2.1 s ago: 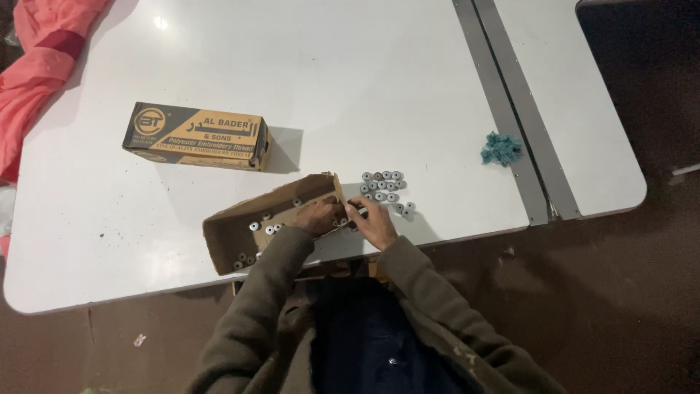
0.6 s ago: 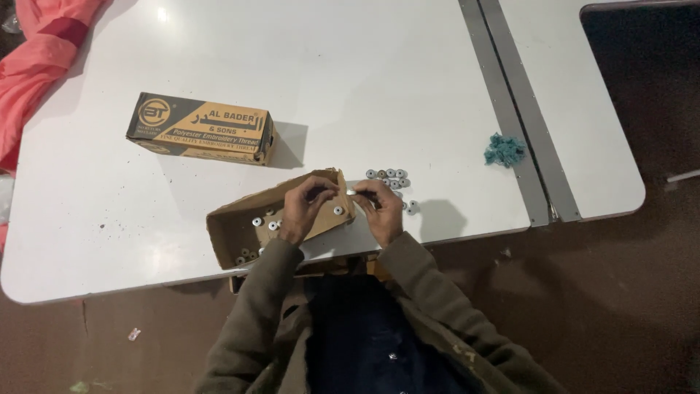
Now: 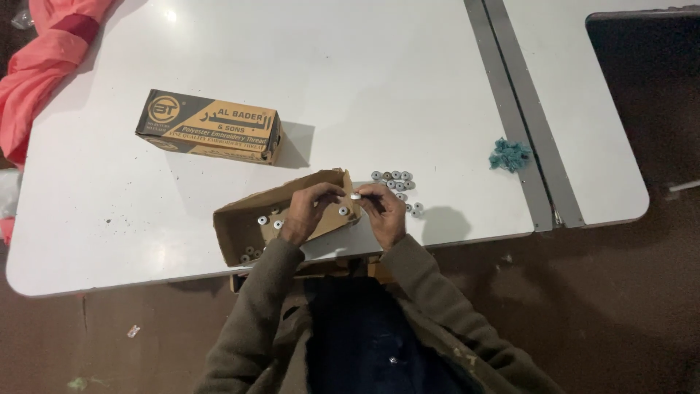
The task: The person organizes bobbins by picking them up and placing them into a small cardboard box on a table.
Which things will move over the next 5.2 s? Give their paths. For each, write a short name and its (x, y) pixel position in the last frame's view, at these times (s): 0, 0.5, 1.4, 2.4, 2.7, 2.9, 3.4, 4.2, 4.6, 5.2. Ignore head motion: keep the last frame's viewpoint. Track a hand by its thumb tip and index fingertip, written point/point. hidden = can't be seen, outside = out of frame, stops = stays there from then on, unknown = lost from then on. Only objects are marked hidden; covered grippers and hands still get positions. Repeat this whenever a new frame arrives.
silver bobbin with white thread: hidden hidden hidden (341, 188) (342, 184) (344, 189) (346, 199) (407, 216) hidden hidden
left hand: (334, 197)/(344, 193) (296, 217)/(302, 210) (302, 215)/(307, 207) (341, 194)/(347, 193) (314, 165)/(324, 180) (303, 162)/(310, 174) (343, 184)/(339, 193) (336, 211)/(337, 209) (304, 225)/(308, 216) (315, 228)/(321, 217)
right hand: (357, 196)/(361, 193) (343, 203)/(343, 192) (342, 204)/(341, 196) (339, 190)/(338, 178) (339, 185)/(338, 179) (336, 187)/(336, 185) (338, 201)/(340, 197) (403, 219)/(404, 213) (396, 205)/(396, 200) (332, 211)/(332, 205)

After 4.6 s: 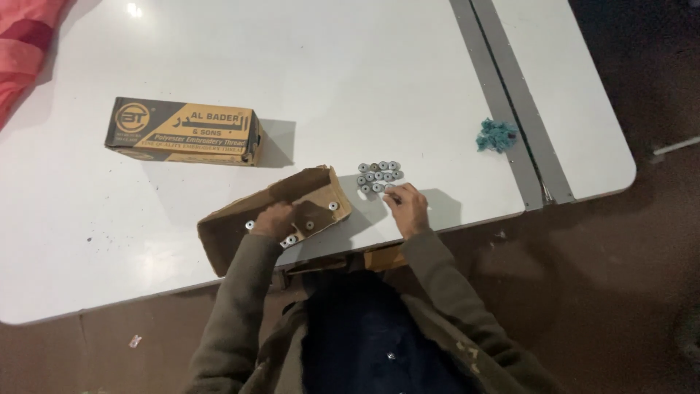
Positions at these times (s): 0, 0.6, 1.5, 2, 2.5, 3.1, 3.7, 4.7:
silver metal bobbin: hidden hidden hidden (272, 210) (277, 207) (286, 200) (276, 205) (294, 208)
left hand: (292, 226)/(295, 216) (304, 228)/(309, 216) (282, 238)/(287, 234) (279, 217)/(275, 202) (271, 207)/(277, 201) (261, 232)/(267, 217) (269, 200)/(270, 190) (266, 254)/(278, 243)
right hand: (384, 198)/(384, 192) (319, 210)/(318, 204) (304, 212)/(304, 206) (279, 216)/(271, 199) (277, 215)/(275, 198) (286, 208)/(286, 194) (272, 212)/(275, 197) (288, 211)/(285, 203)

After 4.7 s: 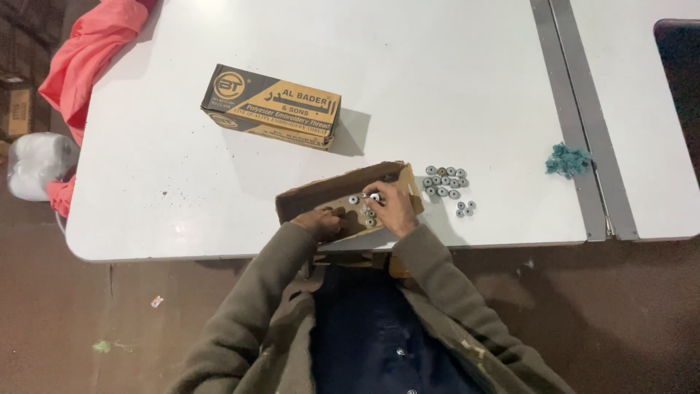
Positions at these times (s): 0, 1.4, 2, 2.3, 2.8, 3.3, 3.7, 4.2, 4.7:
silver metal bobbin: (374, 197) (369, 201) (366, 217) (366, 217) (366, 217) hidden hidden hidden hidden
left hand: (335, 236)/(345, 228) (333, 221)/(349, 205) (331, 236)/(341, 228) (343, 233)/(354, 231) (349, 233)/(349, 233) (353, 211)/(355, 194) (349, 214)/(350, 196) (313, 233)/(310, 236) (312, 231)/(305, 237)

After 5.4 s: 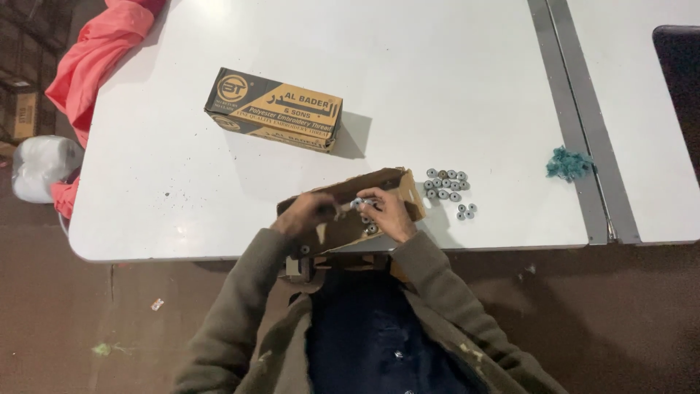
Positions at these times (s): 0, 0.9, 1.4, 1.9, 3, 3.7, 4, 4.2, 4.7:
silver metal bobbin: (358, 204) (371, 201) (378, 202) hidden hidden hidden hidden hidden hidden
silver bobbin with white thread: hidden hidden hidden hidden (349, 207) (405, 192) (429, 192) (433, 196) (443, 202)
left hand: (332, 221)/(337, 213) (350, 204)/(354, 188) (317, 243)/(318, 232) (313, 239)/(307, 243) (351, 213)/(347, 204) (404, 202)/(408, 206) (406, 177)/(410, 194) (395, 166)/(402, 184) (434, 178)/(428, 197)
right hand: (360, 206)/(358, 195) (355, 203)/(358, 193) (367, 205)/(363, 196) (367, 204)/(361, 196) (362, 205)/(360, 193) (402, 196)/(408, 182) (424, 198)/(429, 185) (424, 200)/(428, 191) (426, 218)/(423, 214)

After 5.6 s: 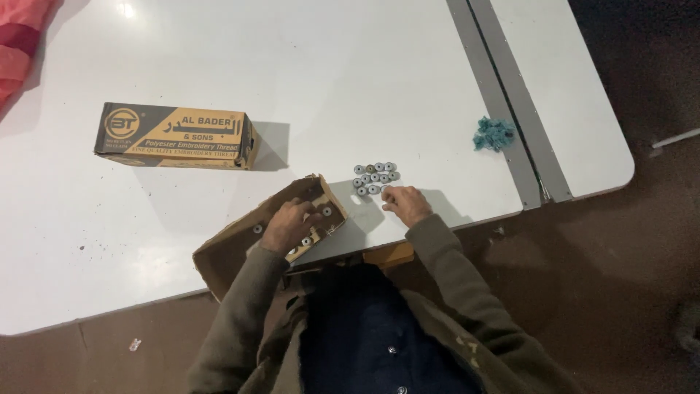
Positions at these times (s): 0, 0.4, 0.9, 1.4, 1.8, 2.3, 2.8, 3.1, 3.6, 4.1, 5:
open brown cardboard box: (268, 235) (268, 235) (266, 226) (257, 219) (260, 217) (263, 222) stops
left hand: (319, 216)/(314, 214) (295, 224)/(297, 223) (256, 229)/(259, 222) (257, 234)/(254, 217) (254, 250)/(256, 228) (258, 250)/(259, 248) (250, 244)/(256, 243) (274, 211)/(271, 204) (275, 211)/(275, 191) (257, 212)/(263, 215) (270, 198)/(274, 200)
right hand: (385, 207)/(384, 200) (356, 190)/(359, 187) (323, 185)/(327, 179) (309, 172)/(301, 163) (315, 170)/(312, 161) (328, 198)/(332, 186) (323, 207)/(328, 183) (266, 224)/(269, 206) (279, 209)/(274, 200) (282, 205)/(281, 197) (308, 211)/(303, 200)

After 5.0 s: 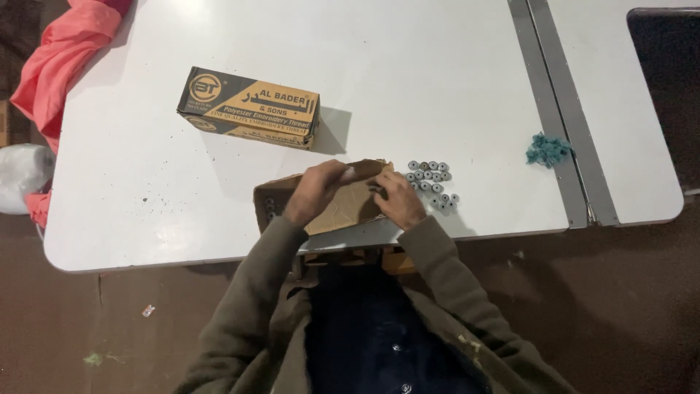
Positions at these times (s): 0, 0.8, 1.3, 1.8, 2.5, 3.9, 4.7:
tuft of white thread: (349, 173) (375, 182) (397, 174) (398, 171) (400, 168) (401, 159) (374, 167)
left hand: (351, 173)/(353, 176) (340, 194)/(339, 193) (326, 202)/(328, 198) (371, 176)/(365, 168) (384, 217)/(383, 210) (383, 162)/(385, 166) (366, 165)/(363, 164)
right hand: (374, 194)/(370, 183) (381, 174)/(377, 177) (402, 163)/(395, 162) (368, 168)/(357, 162) (407, 155)/(395, 152) (403, 154)/(396, 150) (376, 168)/(372, 177)

